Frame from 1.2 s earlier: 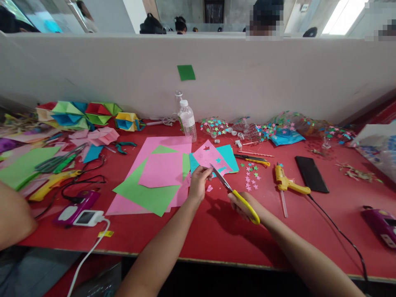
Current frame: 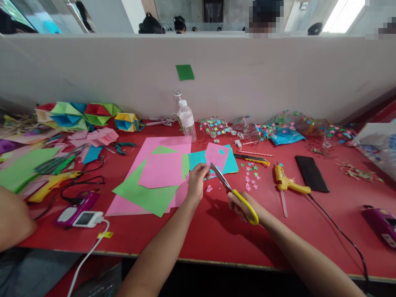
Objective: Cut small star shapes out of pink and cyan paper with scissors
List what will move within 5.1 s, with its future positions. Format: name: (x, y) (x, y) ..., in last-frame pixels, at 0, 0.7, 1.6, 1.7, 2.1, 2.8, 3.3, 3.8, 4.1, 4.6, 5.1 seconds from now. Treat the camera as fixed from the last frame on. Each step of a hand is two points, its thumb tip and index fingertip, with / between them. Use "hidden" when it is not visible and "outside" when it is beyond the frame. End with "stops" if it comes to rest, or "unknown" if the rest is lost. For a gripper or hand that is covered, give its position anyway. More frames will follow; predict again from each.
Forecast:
pink paper with star cutouts: (217, 158) (218, 162) (220, 167) (220, 167) (220, 168) (220, 169) (220, 170) stops

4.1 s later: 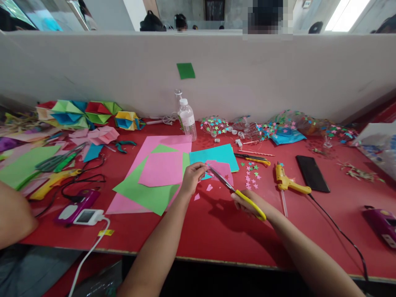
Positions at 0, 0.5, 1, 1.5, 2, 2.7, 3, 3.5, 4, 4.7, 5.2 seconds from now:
yellow-handled scissors: (238, 193) (237, 193) (237, 193) (237, 193) (237, 193) (236, 193) (235, 193) (234, 193) (253, 174) (271, 171) (266, 172)
pink paper with star cutouts: (220, 172) (220, 172) (220, 172) (220, 172) (222, 164) (224, 161) (223, 161) (222, 160) (233, 173) (246, 172) (241, 174)
left hand: (208, 167)/(207, 171) (209, 167)/(208, 172) (209, 167)/(208, 171) (209, 167)/(209, 171) (209, 166)/(208, 170) (211, 167)/(210, 171) (211, 167)/(209, 171) (210, 166)/(209, 170) (223, 176)/(221, 179) (234, 186)/(237, 186) unknown
right hand: (227, 194)/(239, 208) (227, 195)/(237, 209) (227, 195)/(239, 208) (225, 196)/(239, 207) (229, 193)/(236, 209) (227, 193)/(233, 210) (225, 192)/(234, 210) (224, 193)/(233, 208) (239, 179)/(247, 191) (254, 173)/(260, 186) (249, 175)/(256, 187)

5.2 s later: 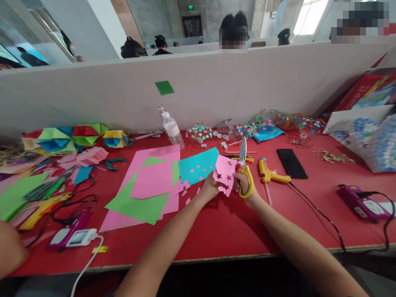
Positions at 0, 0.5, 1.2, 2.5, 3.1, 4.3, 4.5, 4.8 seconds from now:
yellow-handled scissors: (245, 167) (234, 174) (224, 188) stops
pink paper with star cutouts: (225, 173) (217, 180) (190, 166) (193, 166) stops
right hand: (231, 173)/(239, 183) (223, 181)/(231, 191) (215, 193)/(230, 196) (216, 193)/(226, 202) stops

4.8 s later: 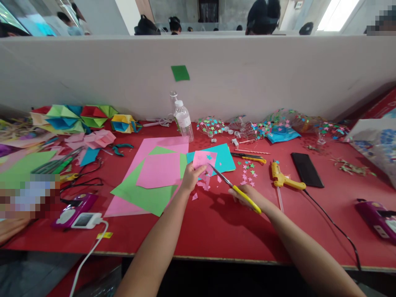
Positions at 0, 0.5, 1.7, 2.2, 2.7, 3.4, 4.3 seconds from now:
right hand: (225, 191)/(237, 201) (230, 188)/(236, 204) (226, 192)/(238, 201) (227, 193)/(238, 202) (226, 188)/(235, 202) (225, 186)/(230, 206) (224, 186)/(231, 202)

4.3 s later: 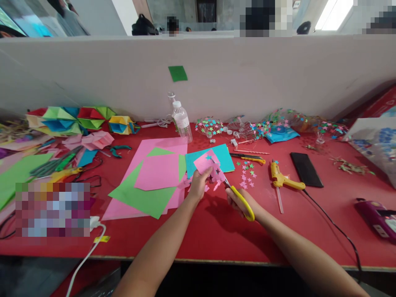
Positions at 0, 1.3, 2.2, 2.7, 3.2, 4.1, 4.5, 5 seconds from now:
pink paper with star cutouts: (209, 166) (205, 159) (205, 164) (205, 164) (204, 164) (204, 158) stops
left hand: (212, 167)/(212, 169) (207, 162)/(205, 164) (206, 166)/(204, 168) (206, 165)/(203, 168) (206, 166)/(204, 168) (206, 164)/(209, 171) (204, 165)/(205, 173) (205, 165)/(205, 174)

